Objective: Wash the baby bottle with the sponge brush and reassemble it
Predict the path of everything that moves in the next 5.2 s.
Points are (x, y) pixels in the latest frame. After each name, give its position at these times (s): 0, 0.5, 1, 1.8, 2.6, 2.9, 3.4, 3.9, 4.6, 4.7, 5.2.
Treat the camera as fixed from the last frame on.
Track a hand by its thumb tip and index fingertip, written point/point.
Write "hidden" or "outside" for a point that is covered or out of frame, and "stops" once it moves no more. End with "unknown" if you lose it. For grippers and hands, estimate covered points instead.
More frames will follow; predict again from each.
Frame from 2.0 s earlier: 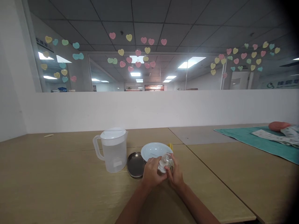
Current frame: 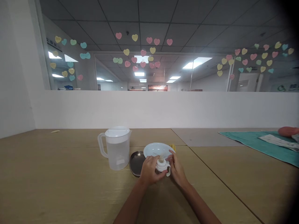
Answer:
white screw collar ring: (161, 163) (162, 163) (164, 163) (167, 162) (165, 161) (175, 158) (180, 152) (172, 154) (170, 153) (171, 152) (176, 152)
silicone bottle nipple: (161, 159) (162, 159) (164, 160) (167, 159) (165, 159) (175, 160) (181, 153) (172, 153) (171, 152) (172, 151) (178, 150)
left hand: (167, 171)/(162, 158) (166, 171)/(162, 158) (165, 172)/(164, 158) (169, 174)/(163, 154) (166, 174)/(162, 154) (168, 174)/(163, 154) (168, 174)/(163, 155) (168, 173)/(165, 155) (168, 173)/(165, 156) (169, 173)/(166, 156) (170, 172)/(168, 160)
right hand: (171, 158)/(169, 151) (170, 158)/(167, 154) (162, 166)/(164, 160) (175, 159)/(171, 152) (166, 165)/(167, 154) (172, 163)/(179, 154) (176, 155)/(183, 148) (170, 156)/(174, 149) (169, 156)/(170, 149) (170, 156)/(171, 149) (174, 155)/(174, 151)

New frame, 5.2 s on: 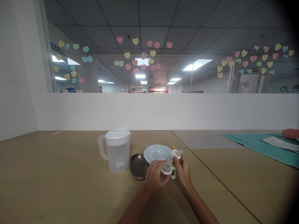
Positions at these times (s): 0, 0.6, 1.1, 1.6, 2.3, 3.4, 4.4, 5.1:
white screw collar ring: (176, 154) (174, 157) (171, 161) (168, 166) (166, 169) (175, 158) hidden hidden
silicone bottle nipple: (179, 152) (177, 153) (171, 159) (164, 166) (162, 167) (151, 161) hidden hidden
translucent plastic pitcher: (118, 151) (118, 151) (118, 151) (118, 151) (118, 151) (118, 151) (118, 147) (139, 146)
left hand: (170, 176)/(169, 163) (165, 171)/(163, 156) (167, 172)/(168, 163) (163, 170)/(166, 167) (161, 169)/(165, 168) (153, 159)/(153, 156) (129, 151)/(109, 151) (141, 156)/(133, 146)
right hand: (174, 158)/(175, 154) (174, 159)/(172, 155) (171, 167)/(172, 161) (169, 170)/(167, 164) (166, 173)/(164, 167) (173, 158)/(175, 155) (175, 158)/(172, 159) (172, 163)/(174, 173)

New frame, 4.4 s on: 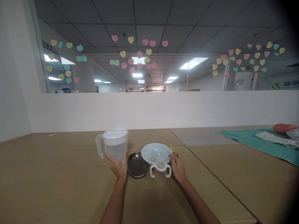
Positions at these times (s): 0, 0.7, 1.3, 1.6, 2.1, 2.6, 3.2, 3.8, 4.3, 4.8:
translucent plastic pitcher: (115, 147) (136, 146) (141, 148) (136, 142) (118, 145) (115, 147) (115, 150) stops
left hand: (126, 151)/(106, 151) (139, 155)/(130, 145) (136, 156)/(130, 148) (135, 154)/(120, 146) (127, 151)/(106, 151) (125, 151)/(104, 154) (138, 152)/(133, 146) (157, 158)/(161, 160) (160, 159)/(157, 164) (159, 158)/(158, 161)
right hand: (172, 156)/(169, 157) (169, 161)/(171, 170) (170, 161)/(171, 170) (169, 161)/(170, 170) (169, 161)/(170, 170) (169, 161)/(170, 170) (173, 157)/(171, 162) (171, 160)/(170, 165) (168, 163)/(170, 163) (169, 164)/(170, 163)

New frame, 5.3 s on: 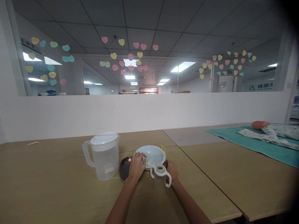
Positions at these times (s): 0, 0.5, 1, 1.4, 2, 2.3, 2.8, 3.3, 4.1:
silicone bottle nipple: (144, 159) (138, 158) (138, 157) (138, 157) (138, 156) (137, 155) (137, 154) (136, 150) hidden
yellow sponge brush with green handle: (164, 152) (168, 156) (179, 151) (164, 145) (154, 149) (155, 152) (153, 153) (151, 155) (157, 151)
left hand: (143, 159)/(146, 158) (141, 159)/(136, 150) (137, 153)/(130, 150) (141, 156)/(139, 157) (146, 163)/(146, 166) (142, 159)/(145, 161) (137, 154)/(138, 154) (133, 152)/(133, 151) (131, 159)/(132, 159)
right hand: (162, 166)/(164, 166) (173, 163)/(171, 159) (179, 156)/(180, 155) (172, 153)/(171, 152) (165, 156)/(163, 154) (165, 156)/(165, 158) (164, 156)/(164, 158) (162, 157)/(162, 160) (166, 154)/(169, 157)

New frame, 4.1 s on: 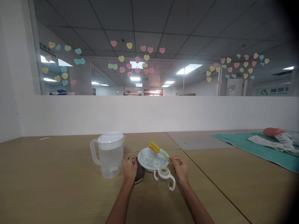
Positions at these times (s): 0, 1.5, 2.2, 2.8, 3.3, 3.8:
thin weighted bottle straw: hidden (141, 154) (138, 154) hidden hidden (130, 168)
yellow sponge brush with green handle: (161, 153) (157, 159) (162, 155) (165, 155) (159, 159) (158, 160)
left hand: (135, 160)/(136, 159) (142, 156)/(141, 155) (138, 155)/(140, 151) (135, 166)/(136, 163) (138, 160)/(139, 157) (150, 163)/(150, 163)
right hand: (171, 157)/(173, 160) (168, 158)/(173, 165) (172, 158)/(177, 165) (174, 157)/(175, 163) (170, 158)/(170, 163) (170, 158)/(171, 166)

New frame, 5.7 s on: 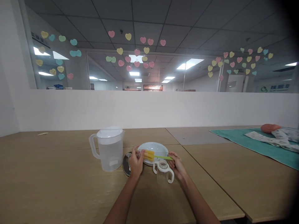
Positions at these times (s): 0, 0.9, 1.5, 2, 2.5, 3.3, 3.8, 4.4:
white screw collar ring: (156, 159) (156, 159) (156, 159) (156, 159) (146, 158) (132, 154) (132, 153) (133, 155)
yellow sponge brush with green handle: (157, 157) (163, 155) (163, 155) (164, 156) (161, 157) (164, 155) stops
left hand: (143, 150)/(139, 146) (133, 157)/(135, 154) (135, 157)/(137, 155) (141, 155)/(143, 153) (148, 157)/(148, 156) (133, 151)/(132, 152) (133, 151)/(132, 151) (133, 156)/(134, 152)
right hand: (169, 154)/(170, 153) (175, 152)/(175, 152) (182, 150)/(174, 154) (175, 152)/(169, 157) (178, 149)/(173, 156) (183, 151)/(179, 156) stops

